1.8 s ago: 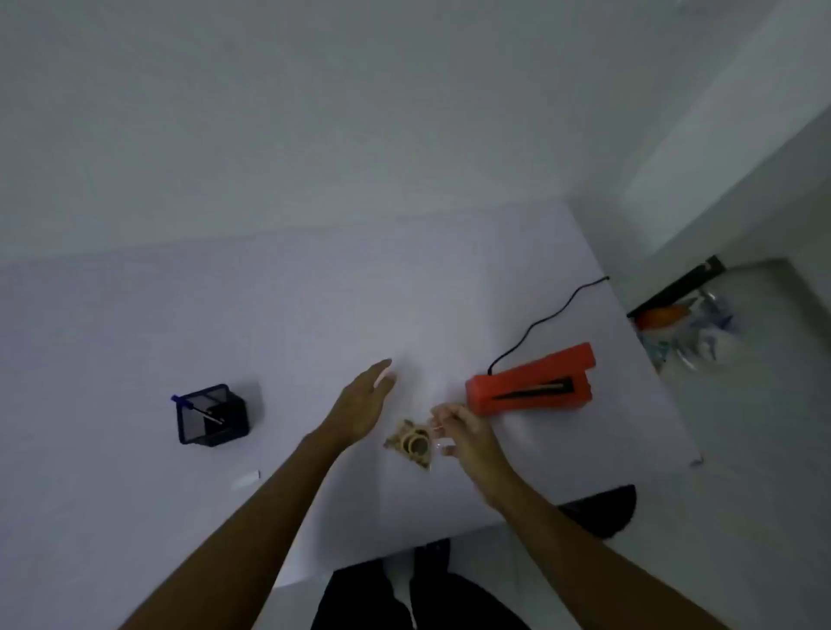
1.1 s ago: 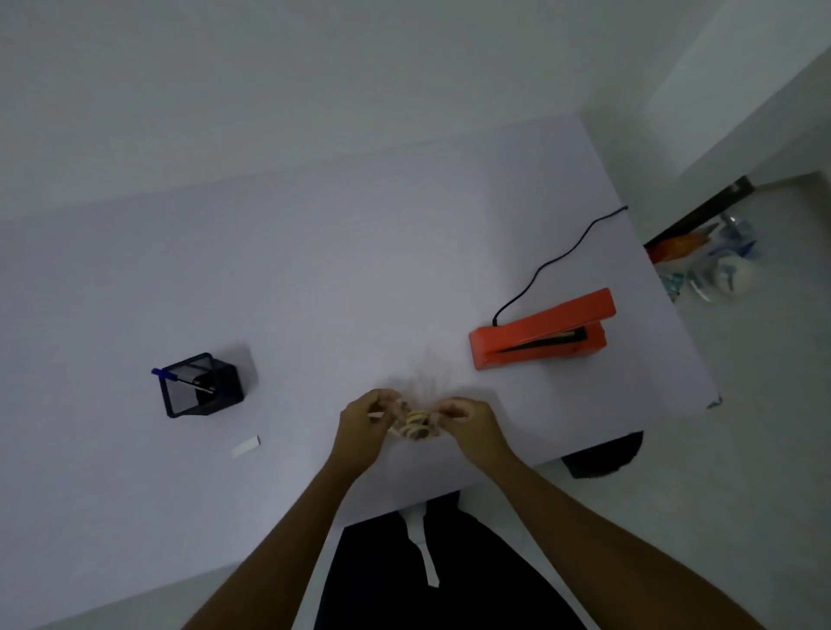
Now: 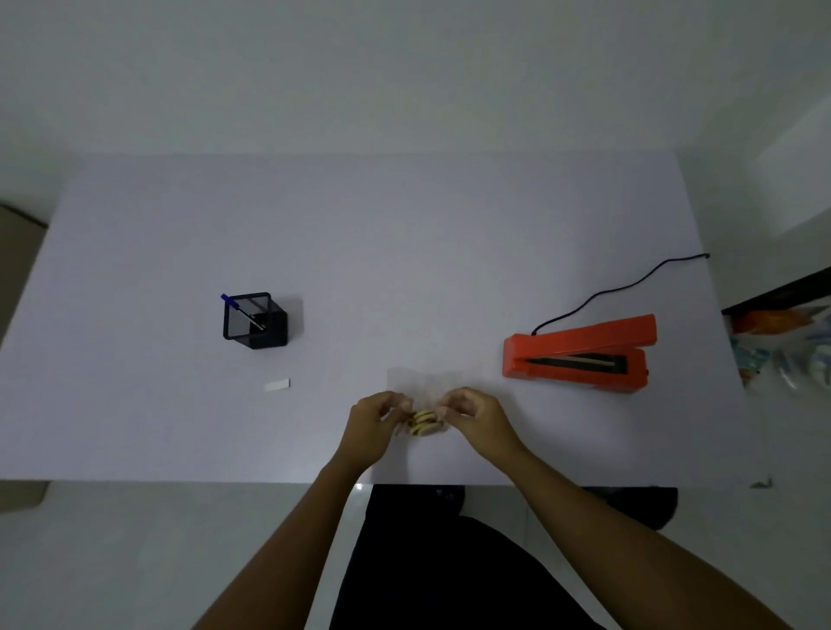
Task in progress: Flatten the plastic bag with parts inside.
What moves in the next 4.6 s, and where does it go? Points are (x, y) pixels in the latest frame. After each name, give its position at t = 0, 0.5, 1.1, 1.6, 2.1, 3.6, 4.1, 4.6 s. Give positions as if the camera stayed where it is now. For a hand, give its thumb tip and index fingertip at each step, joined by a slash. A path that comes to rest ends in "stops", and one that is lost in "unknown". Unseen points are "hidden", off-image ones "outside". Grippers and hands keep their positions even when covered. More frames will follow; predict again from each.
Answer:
clear plastic bag of brass-colored parts: (423, 408) (423, 402) (419, 394) (421, 391) (423, 390) (418, 389) (420, 387) (425, 368)
left hand: (406, 404)/(410, 406) (408, 387)/(413, 392) (416, 392)/(412, 385) (410, 377)/(410, 378) (410, 380)/(409, 378) (400, 378)/(390, 382) (392, 376)/(397, 388) (455, 420)/(440, 389)
right hand: (442, 412)/(440, 406) (443, 391)/(438, 392) (434, 389)/(430, 389) (439, 384)/(435, 385) (439, 386)/(437, 387) (443, 394)/(446, 405) (440, 392)/(453, 411) (470, 359)/(456, 376)

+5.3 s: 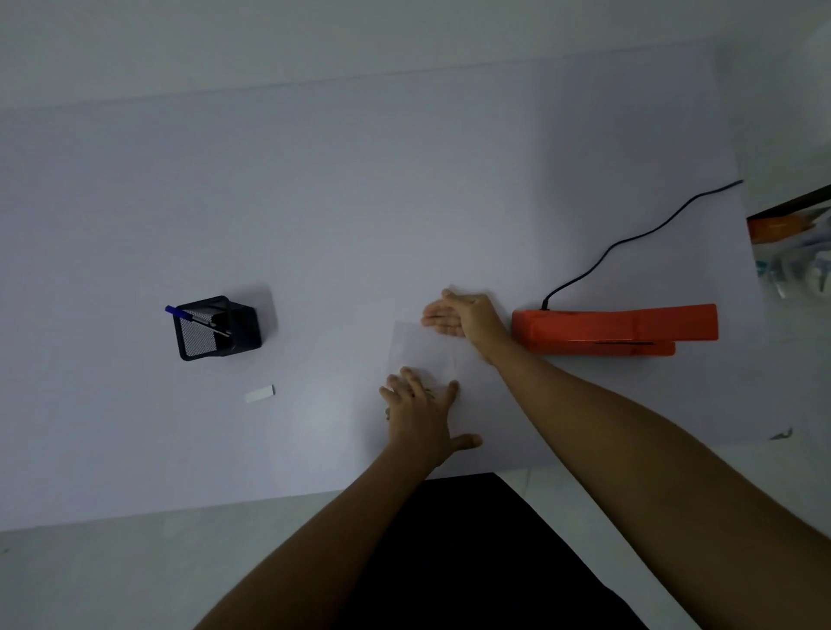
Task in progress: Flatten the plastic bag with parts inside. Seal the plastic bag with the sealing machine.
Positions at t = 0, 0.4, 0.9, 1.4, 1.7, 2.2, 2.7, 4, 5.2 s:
clear plastic bag of brass-colored parts: (423, 359) (424, 374) (420, 360) (424, 358) (423, 362) (428, 367) (422, 407) (605, 402) (604, 393)
left hand: (480, 438)/(450, 377) (484, 437)/(448, 371) (482, 442)/(448, 378) (485, 443)/(452, 377) (486, 443)/(452, 378) (479, 452)/(454, 380) (427, 373)/(418, 360) (589, 363)/(591, 370) (575, 359)/(587, 371)
right hand: (444, 291)/(426, 312) (401, 327)/(386, 353) (432, 272)/(413, 290) (461, 340)/(449, 313) (446, 346)/(440, 331) (436, 357)/(437, 356) (452, 379)/(450, 383) (638, 378)/(628, 378) (637, 360)/(630, 365)

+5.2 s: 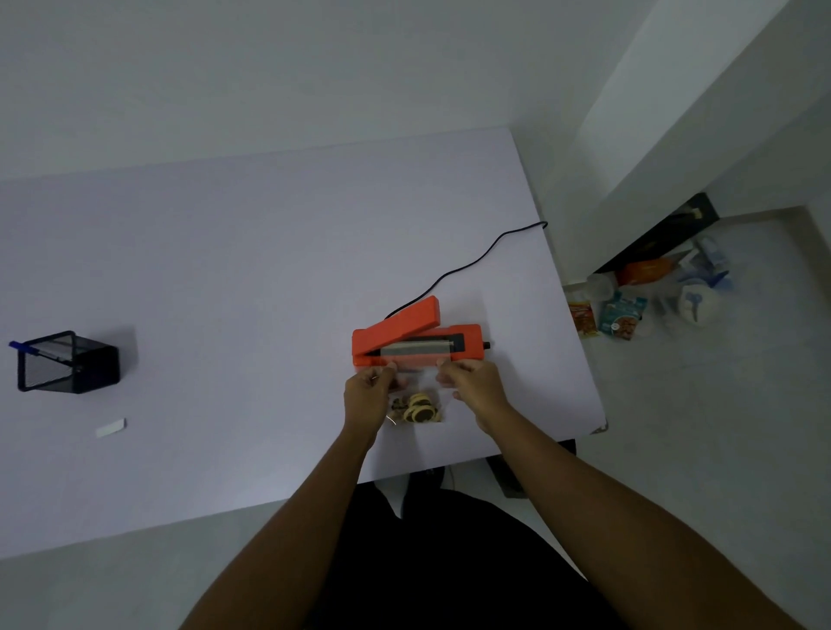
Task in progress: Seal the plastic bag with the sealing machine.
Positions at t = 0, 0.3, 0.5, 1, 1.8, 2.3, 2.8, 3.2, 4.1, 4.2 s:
right hand: (442, 363)/(439, 369) (447, 369)/(443, 373) (446, 367)/(443, 372) (464, 325)/(463, 351) (443, 308)/(452, 309) (465, 318)/(475, 322) (475, 329)/(483, 335) (474, 333)/(479, 342) stops

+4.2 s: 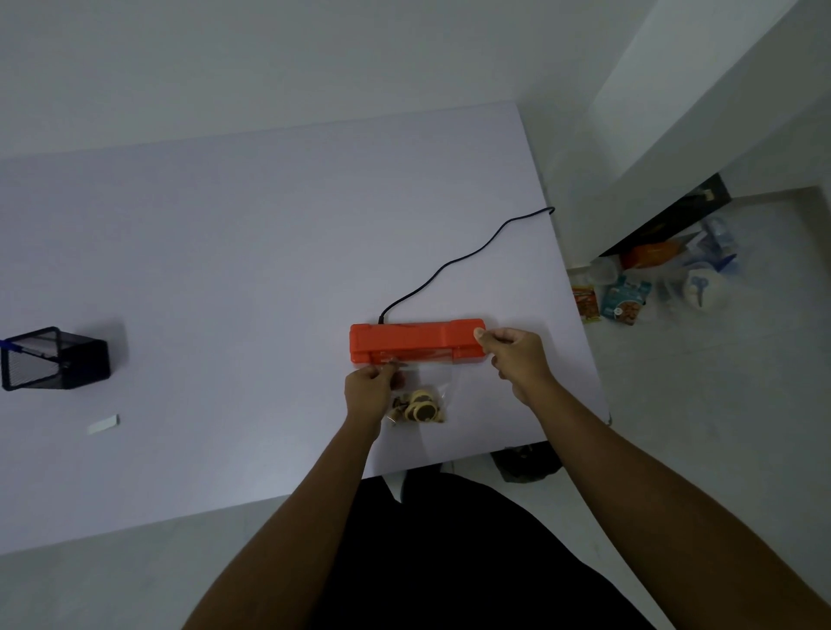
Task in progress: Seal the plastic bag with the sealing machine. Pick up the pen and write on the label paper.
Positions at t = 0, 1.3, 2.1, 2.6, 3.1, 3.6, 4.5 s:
clear plastic bag of brass-colored parts: (418, 395) (419, 401) (420, 377) (378, 398) (281, 427) (232, 368) (231, 355)
orange heat sealing machine: (417, 342) (401, 351) (412, 339) stops
left hand: (393, 363)/(398, 375) (386, 368)/(390, 368) (400, 353)/(405, 351) (352, 387)/(362, 386) (224, 414)/(235, 412) (175, 348)/(187, 351) (144, 350)/(154, 349)
right hand: (478, 330)/(480, 339) (371, 335)/(351, 302) (482, 350)/(475, 337) (431, 391)/(420, 375) (311, 399)/(308, 400) (253, 345)/(252, 351) (243, 350)/(248, 346)

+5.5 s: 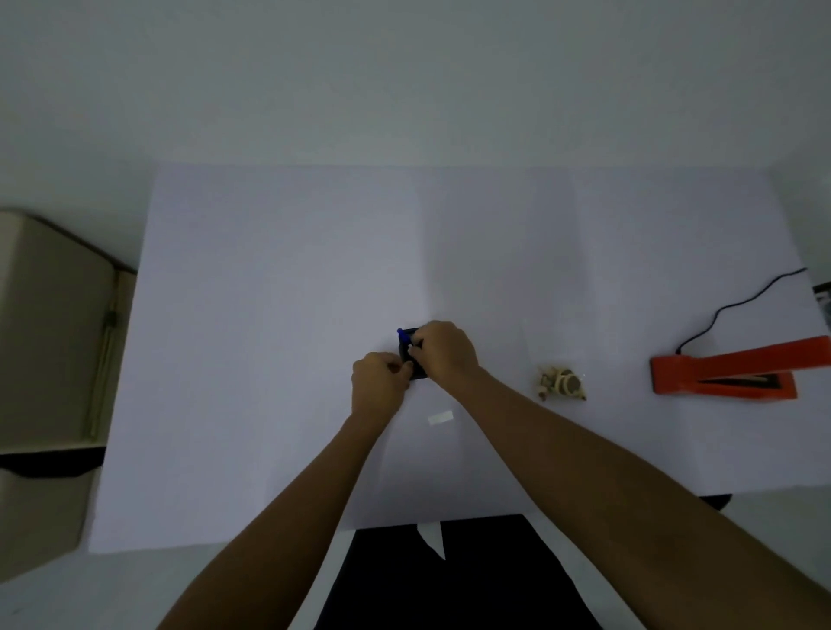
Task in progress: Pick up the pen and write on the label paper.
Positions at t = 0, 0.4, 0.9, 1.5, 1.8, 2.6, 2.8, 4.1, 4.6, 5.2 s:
blue marker pen: (410, 342) (471, 336) (515, 366) (503, 350) (489, 356) (510, 403) (518, 420) (520, 423) stops
small blue pen cap: hidden (503, 301) (464, 362) hidden hidden (384, 402) (383, 404) (401, 403) (393, 404) (393, 404)
left hand: (405, 365)/(407, 376) (393, 332)/(392, 346) (457, 354)/(460, 350) (469, 368)/(460, 399) (456, 369)/(455, 399) (386, 401)/(386, 408) (386, 406)/(383, 413) (403, 404)/(401, 409) (460, 410)/(443, 402) (455, 412)/(449, 408)
right hand: (414, 347)/(422, 355) (483, 320)/(495, 302) (507, 328)/(479, 365) (473, 344)/(472, 362) (466, 351)/(466, 363) (491, 384)/(482, 408) (499, 402)/(490, 425) (500, 406)/(490, 427) stops

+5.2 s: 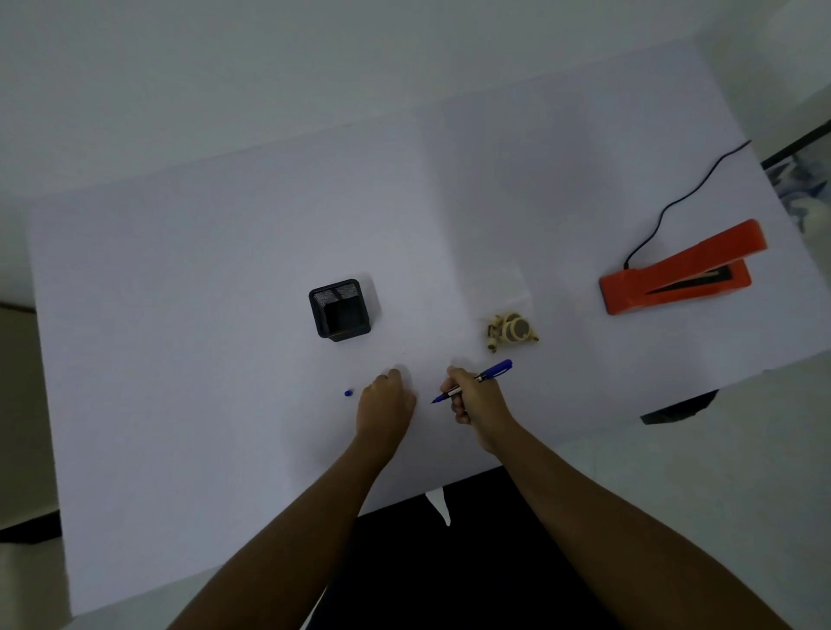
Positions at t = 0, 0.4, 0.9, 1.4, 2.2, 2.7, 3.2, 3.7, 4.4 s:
blue marker pen: (473, 382) (447, 372) (421, 369) (414, 368) stops
left hand: (406, 386)/(400, 384) (410, 377)/(416, 383) (389, 371)/(396, 383) (384, 373)/(391, 387) stops
right hand: (451, 372)/(443, 392) (424, 358)/(418, 362) (397, 354)/(393, 363) (391, 357)/(395, 381) (393, 358)/(396, 378) (393, 353)/(398, 377) (397, 357)/(400, 379) (402, 360)/(408, 384) (396, 358)/(402, 380)

